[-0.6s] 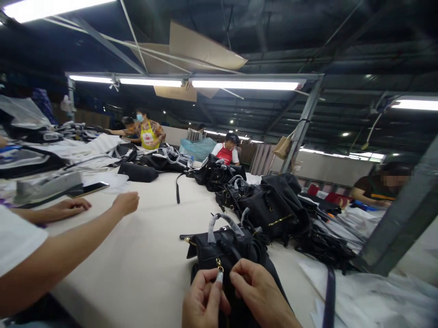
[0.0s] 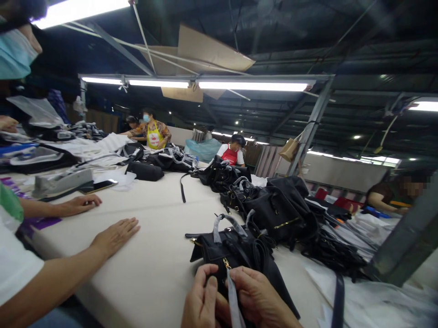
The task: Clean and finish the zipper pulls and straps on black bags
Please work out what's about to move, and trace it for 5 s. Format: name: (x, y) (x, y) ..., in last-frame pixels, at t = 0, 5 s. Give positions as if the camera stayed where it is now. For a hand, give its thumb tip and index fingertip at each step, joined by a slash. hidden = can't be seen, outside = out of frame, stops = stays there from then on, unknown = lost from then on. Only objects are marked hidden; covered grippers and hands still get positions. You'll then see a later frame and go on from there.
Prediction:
black backpack with gold buckle: (236, 266) (262, 255)
left hand: (216, 273)/(220, 272) (229, 235)/(226, 243)

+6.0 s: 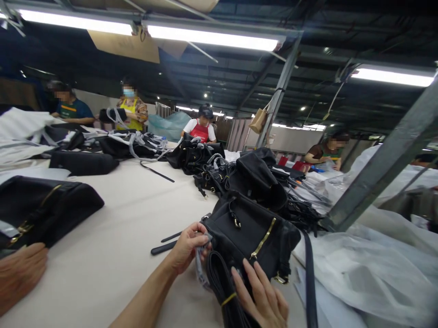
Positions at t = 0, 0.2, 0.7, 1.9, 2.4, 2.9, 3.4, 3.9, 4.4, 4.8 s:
black backpack with gold buckle: (245, 248) (247, 245) (245, 249) (243, 265) (241, 264) (237, 255) (240, 257) (241, 259) stops
left hand: (210, 238)/(205, 234) (209, 236)/(208, 231) (182, 213)/(186, 217) (218, 246)/(215, 255) (222, 249)/(218, 257) (229, 259)/(234, 267) (234, 276)/(242, 282) (240, 278)/(241, 286) (231, 271)/(238, 276) (240, 282)/(242, 289)

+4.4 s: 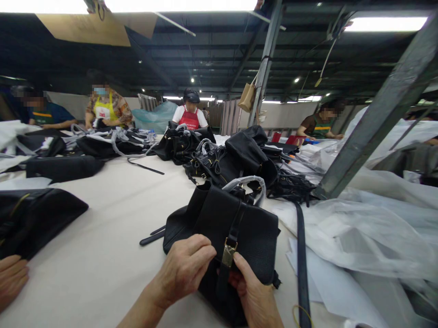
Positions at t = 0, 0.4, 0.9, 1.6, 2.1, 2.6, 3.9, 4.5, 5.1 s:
black backpack with gold buckle: (223, 244) (224, 244) (224, 245) (224, 248) (227, 249) (222, 250) (217, 230) (211, 243) (216, 252)
left hand: (211, 255)/(218, 259) (220, 265)/(224, 270) (219, 262)/(221, 274) (219, 256)/(222, 268) outside/(218, 299) outside/(224, 282) (210, 278)/(221, 249) (215, 262)/(218, 239) (219, 251)/(216, 261)
right hand: (233, 250)/(230, 245) (235, 250)/(232, 247) (232, 261)/(232, 255) (225, 274)/(228, 263) (251, 267)/(243, 273) (267, 263)/(260, 268) (236, 209)/(236, 207) (229, 230)/(221, 228) (224, 241)/(219, 231)

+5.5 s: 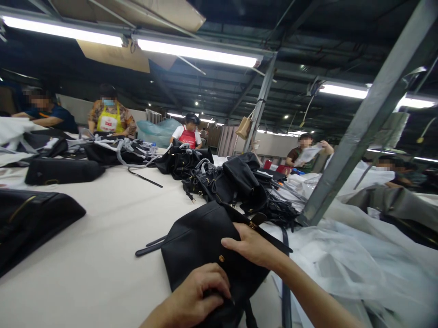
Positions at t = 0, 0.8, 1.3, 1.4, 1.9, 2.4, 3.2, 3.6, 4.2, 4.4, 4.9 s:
black backpack with gold buckle: (216, 261) (213, 257) (214, 248) (212, 245) (204, 238) (200, 231) stops
left hand: (232, 306)/(231, 311) outside (284, 254)/(296, 261) (258, 238)/(271, 244) (259, 246)/(265, 236) (248, 247)/(256, 254) (256, 253)/(253, 258) stops
right hand: (222, 241)/(218, 239) (262, 273)/(256, 265) (262, 259)/(257, 257) (263, 251)/(256, 248) (255, 248)/(253, 245) (257, 247)/(258, 255) (260, 249)/(258, 251) (259, 255)/(261, 264) (260, 257)/(261, 265) (258, 258)/(259, 265) (263, 253)/(261, 261)

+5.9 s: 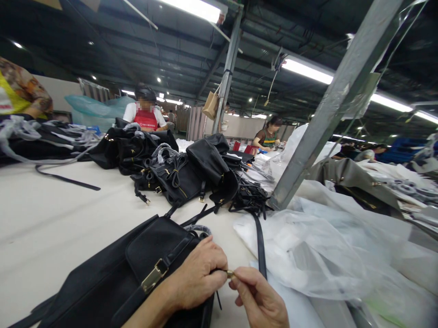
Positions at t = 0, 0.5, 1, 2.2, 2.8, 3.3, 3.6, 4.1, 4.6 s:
left hand: (221, 275)/(222, 286) (223, 276)/(225, 290) (224, 278)/(226, 289) stops

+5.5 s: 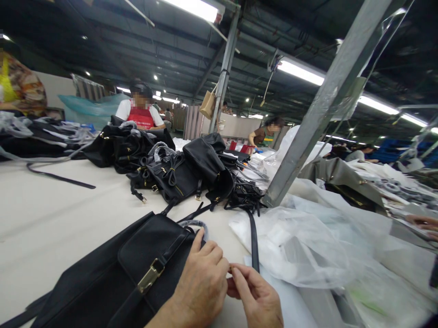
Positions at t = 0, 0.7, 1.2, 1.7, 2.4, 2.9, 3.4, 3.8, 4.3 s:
black backpack with gold buckle: (127, 275) (127, 277) (129, 279) (129, 280) (129, 281) (128, 282) (126, 285) stops
left hand: (225, 271)/(227, 279) (223, 271)/(225, 283) (219, 265)/(217, 275) (218, 272)/(215, 281) (218, 275)/(215, 284) (217, 278)/(212, 284) (217, 283)/(211, 287) stops
right hand: (232, 270)/(225, 271) (234, 270)/(231, 280) (231, 270)/(228, 255) (229, 273)/(220, 265) (228, 273)/(222, 276) (226, 278)/(218, 281) (226, 276)/(220, 291) (222, 281)/(221, 293) (227, 276)/(221, 290)

